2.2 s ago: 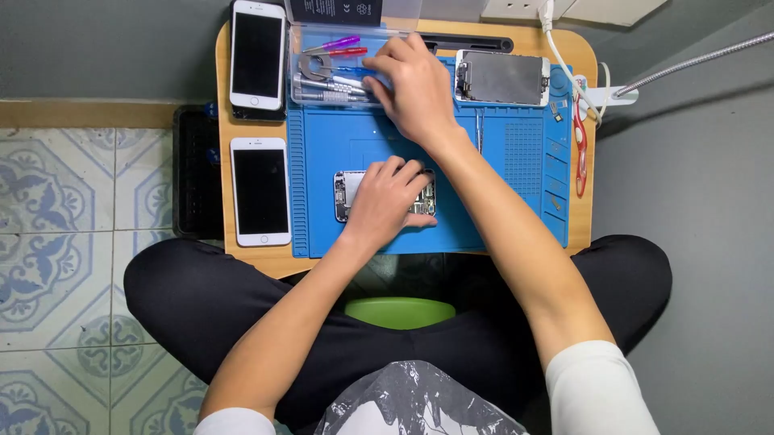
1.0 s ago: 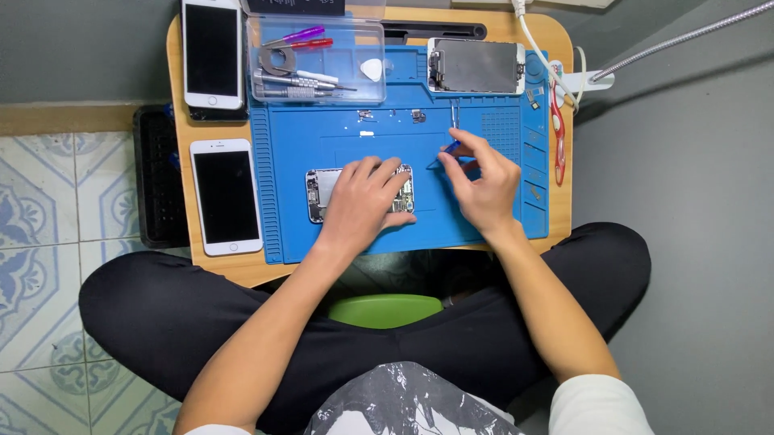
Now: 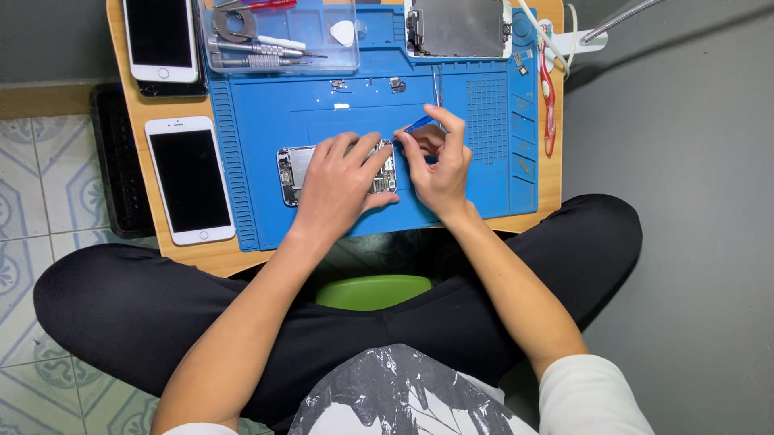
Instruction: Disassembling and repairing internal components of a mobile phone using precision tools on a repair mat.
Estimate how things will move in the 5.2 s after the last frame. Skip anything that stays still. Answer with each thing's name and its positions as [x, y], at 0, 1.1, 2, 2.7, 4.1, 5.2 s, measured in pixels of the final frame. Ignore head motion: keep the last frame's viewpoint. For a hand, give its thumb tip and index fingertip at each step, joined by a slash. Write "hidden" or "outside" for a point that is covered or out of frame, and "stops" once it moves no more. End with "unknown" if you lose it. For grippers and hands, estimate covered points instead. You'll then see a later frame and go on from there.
blue screwdriver: [416, 124] [428, 120] [439, 119] [434, 129] [437, 125] [416, 126]
left hand: [390, 197]/[386, 152] [390, 199]/[386, 153] [396, 174]/[386, 144] [392, 158]/[395, 153] [395, 170]/[384, 147] [394, 196]/[387, 153]
right hand: [405, 134]/[428, 108] [416, 130]/[443, 101] [422, 128]/[457, 98] [417, 140]/[454, 109] [417, 134]/[453, 106] [404, 134]/[426, 108]

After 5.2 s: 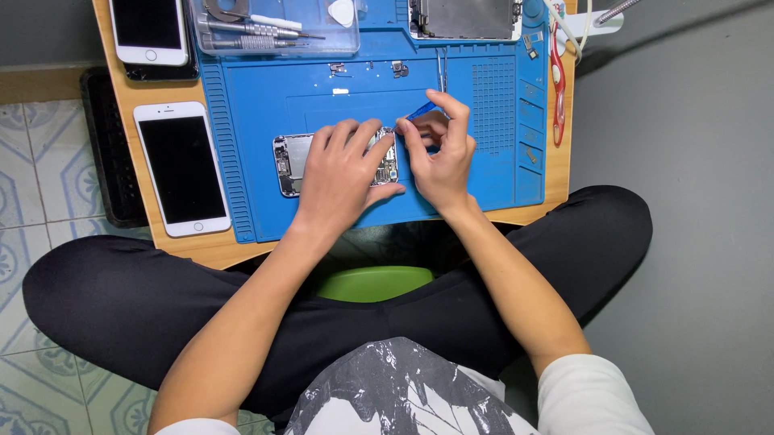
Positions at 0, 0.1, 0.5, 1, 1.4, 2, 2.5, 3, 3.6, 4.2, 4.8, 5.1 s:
blue screwdriver: [418, 112] [418, 113] [416, 114] [410, 121] hidden hidden hidden hidden [469, 107] stops
right hand: [406, 121]/[430, 94] [406, 121]/[430, 94] [404, 121]/[427, 95] [399, 117]/[400, 103] [399, 114]/[388, 108] [400, 110]/[388, 103] [397, 117]/[391, 111] [396, 119]/[396, 111] [455, 93]/[466, 90] [456, 96]/[465, 98] [449, 100]/[457, 100] [456, 97]/[462, 99]

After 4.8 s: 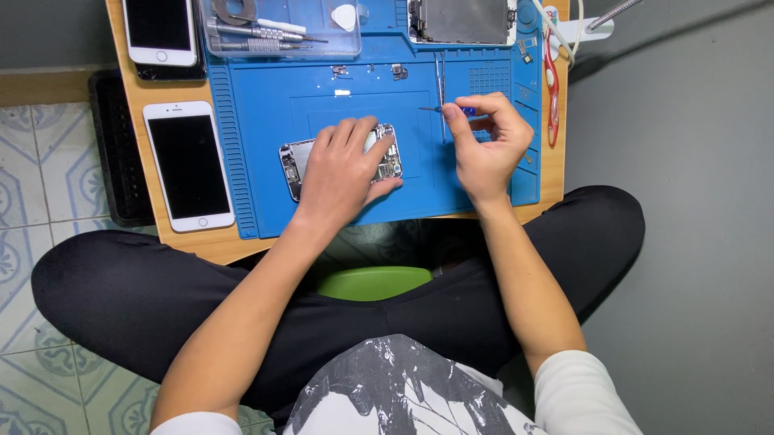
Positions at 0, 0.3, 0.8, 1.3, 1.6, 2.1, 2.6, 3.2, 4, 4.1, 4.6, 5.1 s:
blue screwdriver: [462, 111] [467, 110] [467, 109] [420, 92] [383, 62] [285, 9] stops
opened phone body: [341, 163] [341, 162] [342, 163] [346, 163] [347, 163] [350, 167] [349, 163] [358, 171] [381, 158] [380, 160] [378, 170] [375, 172]
left hand: [394, 181]/[387, 142] [392, 182]/[386, 140] [394, 180]/[387, 141] [398, 176]/[386, 138] [407, 178]/[386, 131] [406, 174]/[377, 146] [374, 184]/[367, 129] [371, 163]/[379, 142] [358, 129]/[364, 106] [359, 128]/[364, 109] [363, 133]/[359, 127] [363, 132]/[359, 132]
right hand: [448, 100]/[455, 100] [454, 97]/[460, 100] [454, 99]/[461, 99] [426, 99]/[431, 90] [394, 71]/[392, 62] [287, 16]/[284, 2] [365, 45]/[364, 40] [437, 104]/[435, 97] [401, 139]/[397, 129] [401, 142]/[398, 132] [397, 152]/[399, 131] [388, 150]/[405, 140]

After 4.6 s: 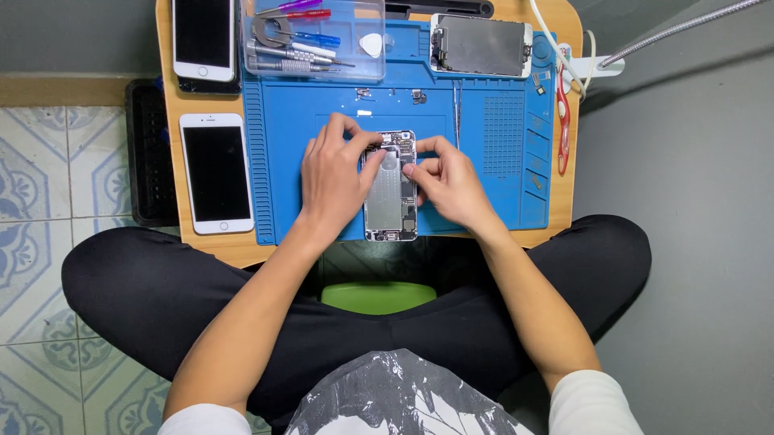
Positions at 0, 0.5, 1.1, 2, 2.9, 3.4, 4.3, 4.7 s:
metal tweezers: [457, 115] [457, 115] [457, 115] [457, 109] [475, 126] [465, 135] [430, 118] [430, 117]
right hand: [410, 170]/[413, 151] [402, 169]/[418, 160] [402, 165]/[420, 159] [449, 115]/[458, 116] [488, 100]/[471, 89] [434, 122]/[432, 113] [411, 103]/[408, 105] [410, 103]/[408, 103]

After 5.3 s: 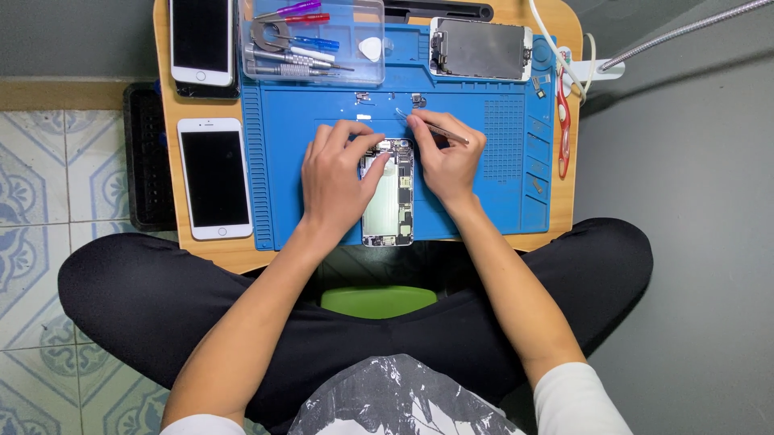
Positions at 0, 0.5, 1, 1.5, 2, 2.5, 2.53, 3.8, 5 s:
metal tweezers: [434, 128] [431, 165] [472, 144] [475, 131] [472, 127] [469, 116] stops
white screwdriver: [307, 53] [307, 53] [307, 53] [307, 53] [307, 53] [307, 53] [307, 53] [307, 53] [460, 115]
left hand: [385, 156]/[381, 142] [383, 143]/[388, 141] [371, 138]/[378, 142] [385, 145]/[384, 141] [377, 170]/[377, 164] [404, 192]/[402, 194] [410, 197]/[409, 200] [367, 187]/[371, 188] [387, 190]/[383, 188]
right hand: [413, 113]/[409, 113] [402, 147]/[398, 147] [445, 124]/[438, 126] [469, 118]/[460, 101] [467, 121]/[466, 98] [460, 133]/[469, 101] [461, 133]/[469, 101] [327, 35]/[328, 32] [454, 114]/[457, 111]

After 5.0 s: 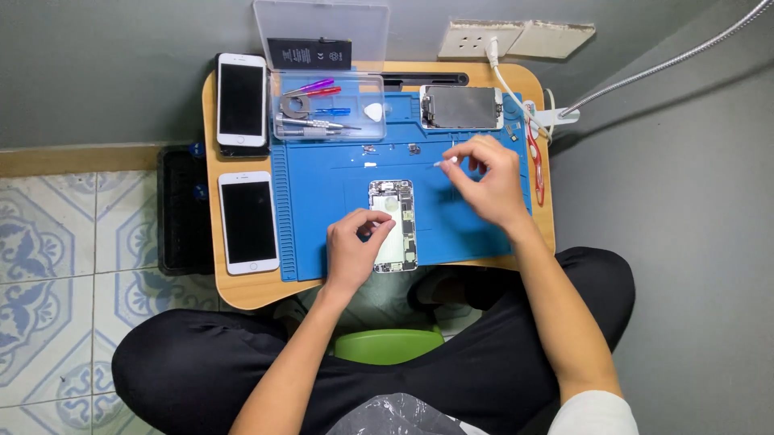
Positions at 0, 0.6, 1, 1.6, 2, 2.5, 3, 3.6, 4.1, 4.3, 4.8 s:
white screwdriver: [449, 161] [458, 186] [453, 195] [445, 203] [442, 205] [441, 205] [435, 184] [417, 176] [414, 180] stops
left hand: [393, 224]/[390, 222] [412, 215]/[411, 209] [416, 215]/[414, 213] [414, 217]/[410, 212] [415, 217]/[411, 210] [414, 217]/[411, 207] [400, 211]/[389, 197] [405, 217]/[392, 193] stops
right hand: [443, 160]/[446, 159] [451, 183]/[450, 190] [454, 191]/[445, 197] [446, 198]/[438, 205] [444, 199]/[437, 205] [443, 200]/[436, 206] [430, 178]/[428, 186] [409, 176]/[410, 181] [406, 180]/[407, 182] [406, 179]/[407, 182] [400, 176]/[396, 175]

